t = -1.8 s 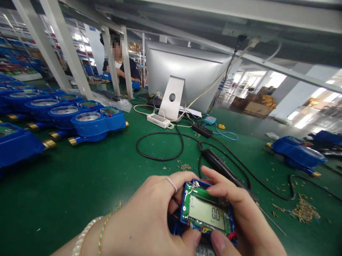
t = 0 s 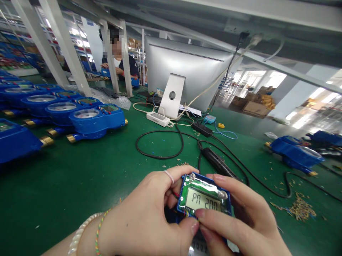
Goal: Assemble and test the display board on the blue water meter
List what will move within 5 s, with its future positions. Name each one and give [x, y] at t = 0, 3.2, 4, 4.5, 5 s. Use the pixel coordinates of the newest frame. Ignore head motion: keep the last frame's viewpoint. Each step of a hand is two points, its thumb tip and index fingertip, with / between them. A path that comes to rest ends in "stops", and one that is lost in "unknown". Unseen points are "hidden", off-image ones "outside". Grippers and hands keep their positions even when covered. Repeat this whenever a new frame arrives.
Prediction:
LCD display board in blue meter housing: [204, 200] [205, 202] [204, 202] [204, 202] [206, 211]
left hand: [196, 228]/[199, 174] [198, 228]/[201, 184] [199, 232]/[204, 196] [203, 240]/[204, 199] [195, 235]/[192, 178]

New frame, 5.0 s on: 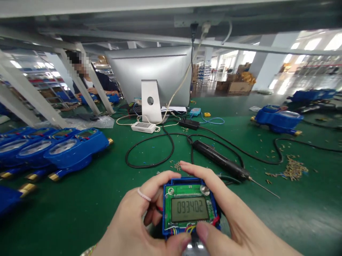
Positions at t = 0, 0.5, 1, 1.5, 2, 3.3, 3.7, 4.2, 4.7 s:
LCD display board in blue meter housing: [190, 207] [194, 211] [196, 211] [197, 212] [195, 210] [195, 209] [194, 209] [196, 210] [181, 196]
left hand: [185, 234]/[175, 178] [195, 241]/[178, 177] [198, 238]/[183, 177] [199, 242]/[187, 178] [193, 236]/[179, 176] [197, 240]/[187, 178] [188, 232]/[177, 179] [186, 229]/[183, 177] [178, 222]/[169, 171]
right hand: [201, 217]/[187, 167] [198, 223]/[183, 179] [199, 224]/[185, 171] [198, 226]/[188, 175] [198, 232]/[186, 175] [199, 229]/[185, 178] [199, 223]/[183, 179] [199, 220]/[184, 178] [191, 227]/[183, 219]

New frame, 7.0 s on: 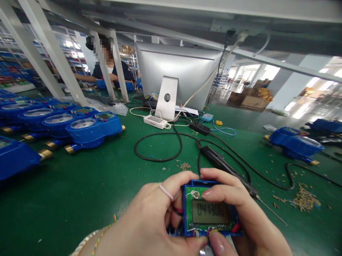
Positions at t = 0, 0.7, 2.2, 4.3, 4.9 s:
LCD display board in blue meter housing: [210, 209] [203, 204] stops
left hand: [201, 237]/[204, 177] [205, 239]/[206, 192] [207, 238]/[206, 189] [190, 229]/[199, 177] [197, 226]/[199, 179]

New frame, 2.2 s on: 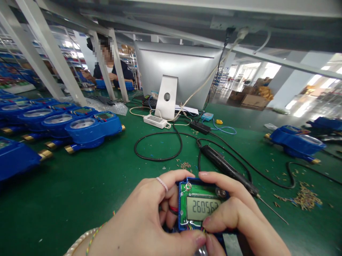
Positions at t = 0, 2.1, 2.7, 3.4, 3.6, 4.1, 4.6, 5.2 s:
left hand: [208, 237]/[206, 188] [190, 228]/[198, 176] [197, 226]/[199, 178] [199, 230]/[203, 182] [200, 231]/[202, 177] [193, 224]/[196, 173] [197, 233]/[202, 191] [202, 241]/[204, 201]

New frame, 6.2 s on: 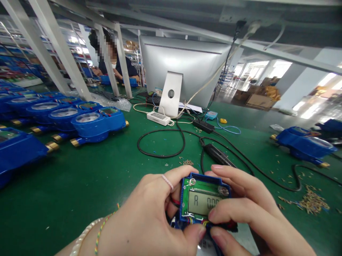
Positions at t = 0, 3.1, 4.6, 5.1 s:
left hand: [200, 227]/[204, 192] [197, 227]/[204, 184] [199, 228]/[194, 172] [198, 223]/[201, 173]

